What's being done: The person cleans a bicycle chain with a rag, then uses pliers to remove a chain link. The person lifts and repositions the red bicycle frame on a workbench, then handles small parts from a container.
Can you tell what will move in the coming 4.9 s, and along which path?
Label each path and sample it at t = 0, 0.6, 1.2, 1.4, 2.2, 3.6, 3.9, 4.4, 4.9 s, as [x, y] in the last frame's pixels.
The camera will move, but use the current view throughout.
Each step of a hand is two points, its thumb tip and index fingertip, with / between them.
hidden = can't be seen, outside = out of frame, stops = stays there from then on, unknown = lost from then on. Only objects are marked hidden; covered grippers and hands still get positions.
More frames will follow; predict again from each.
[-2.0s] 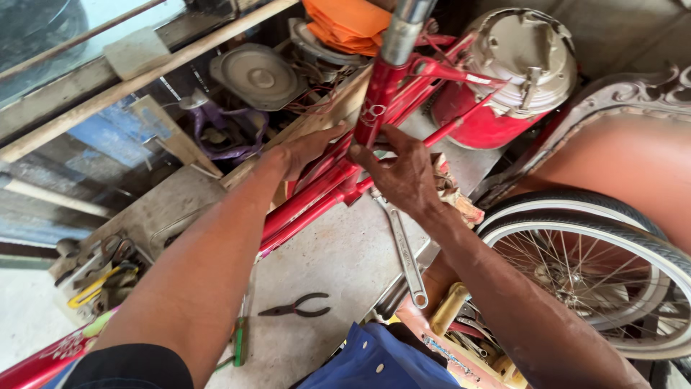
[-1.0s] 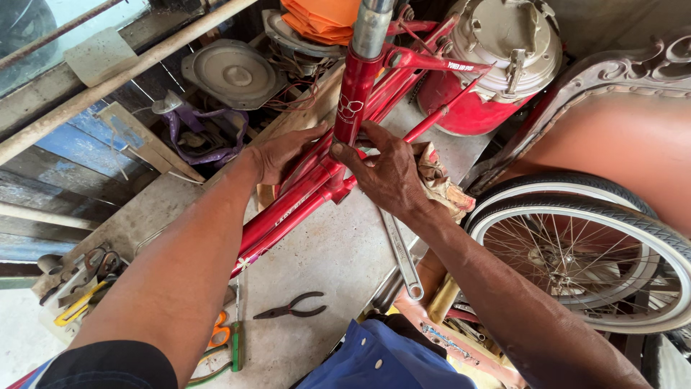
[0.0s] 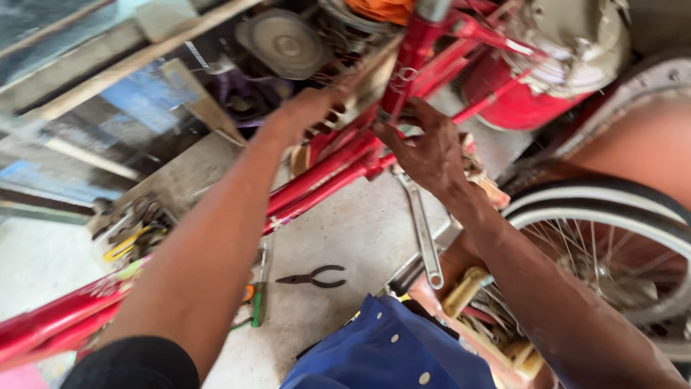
small plastic tub of greasy parts: hidden [201, 209] [201, 209] [201, 209] hidden hidden [264, 243] [305, 240] [306, 233]
green-handled screwdriver: [260, 290] [260, 290] [260, 290] [260, 290] [257, 268] [266, 269] [279, 275] [268, 324] [263, 328]
left hand: [346, 91]/[343, 106] [339, 124]/[323, 109] [337, 236]/[324, 233] [326, 271]/[319, 268] [275, 289]/[265, 287] [258, 268]/[253, 267] [270, 273]/[264, 266] [305, 279]/[295, 274] [312, 278]/[303, 257]
right hand: [377, 128]/[389, 102] [364, 194]/[368, 187] [328, 256]/[323, 236] [329, 257]/[319, 244] [269, 250]/[253, 227] [282, 242]/[277, 237] [298, 251]/[294, 248] [334, 258]/[329, 253] [331, 251]/[332, 236]

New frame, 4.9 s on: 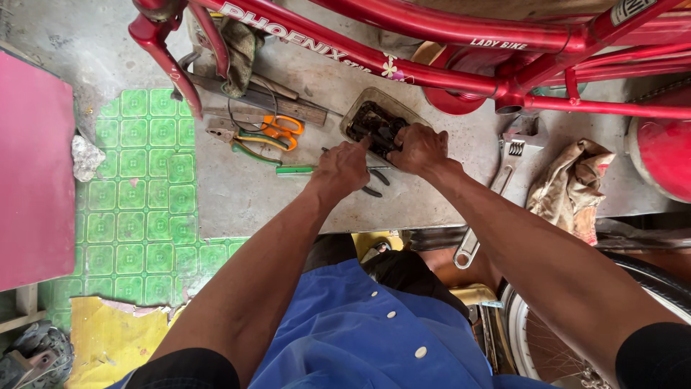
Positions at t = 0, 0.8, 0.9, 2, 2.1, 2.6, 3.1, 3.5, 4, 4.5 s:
dark metal axle spindle: hidden [383, 123] [388, 120] [403, 138] [390, 139] [371, 117] [380, 115] [370, 119] [364, 129] [374, 136]
left hand: [358, 169]/[362, 144] [354, 156]/[353, 148] [356, 149]/[354, 141] [381, 144]/[383, 139] [369, 148]/[370, 144] [367, 129]/[359, 125] [373, 127]/[365, 125] [361, 129]/[356, 124] [349, 141]/[348, 134] [361, 138]/[360, 127]
right hand: [391, 160]/[401, 148] [402, 126]/[405, 130] [412, 125]/[412, 129] [437, 135]/[425, 147] [428, 137]/[425, 141] [403, 144]/[413, 133] [411, 137]/[412, 136] [400, 140]/[395, 138] [393, 140]/[393, 137] [391, 127]/[393, 132]

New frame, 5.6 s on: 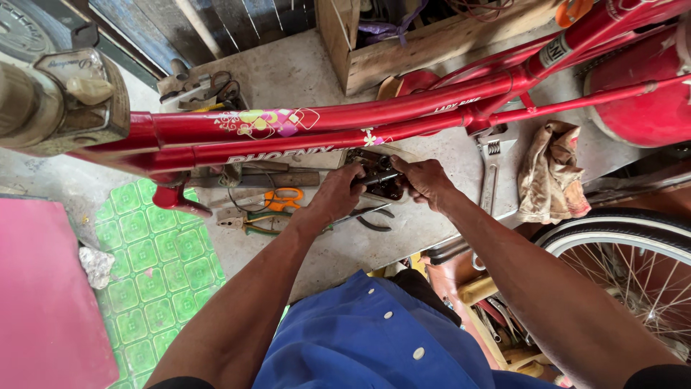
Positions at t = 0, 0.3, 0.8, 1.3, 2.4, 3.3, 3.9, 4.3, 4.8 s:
left hand: [364, 188]/[361, 176] [364, 189]/[361, 177] [368, 192]/[364, 178] [357, 155]/[371, 173] [362, 154]/[366, 164] [362, 150]/[363, 158] [364, 152]/[361, 162] [367, 156]/[365, 165] [367, 157]/[365, 166]
right hand: [392, 158]/[402, 181] [400, 165]/[402, 175] [404, 166]/[404, 178] [409, 165]/[409, 173] [398, 178]/[400, 179] [399, 183]/[401, 191] [390, 193]/[396, 195] [391, 194]/[396, 194] [387, 191]/[394, 188]

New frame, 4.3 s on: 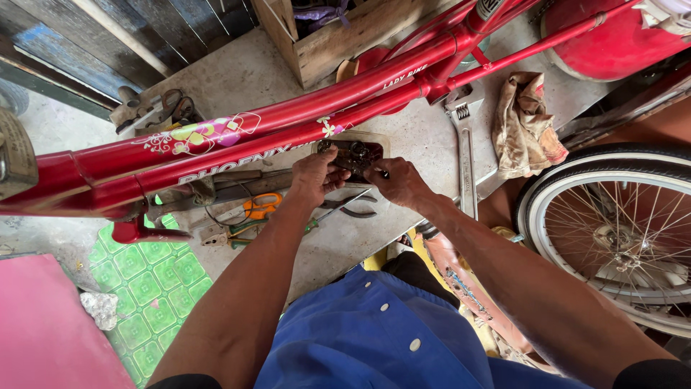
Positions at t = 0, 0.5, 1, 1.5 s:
left hand: [336, 146]/[336, 156] [336, 147]/[337, 156] [338, 163]/[334, 168] [345, 171]/[336, 170]

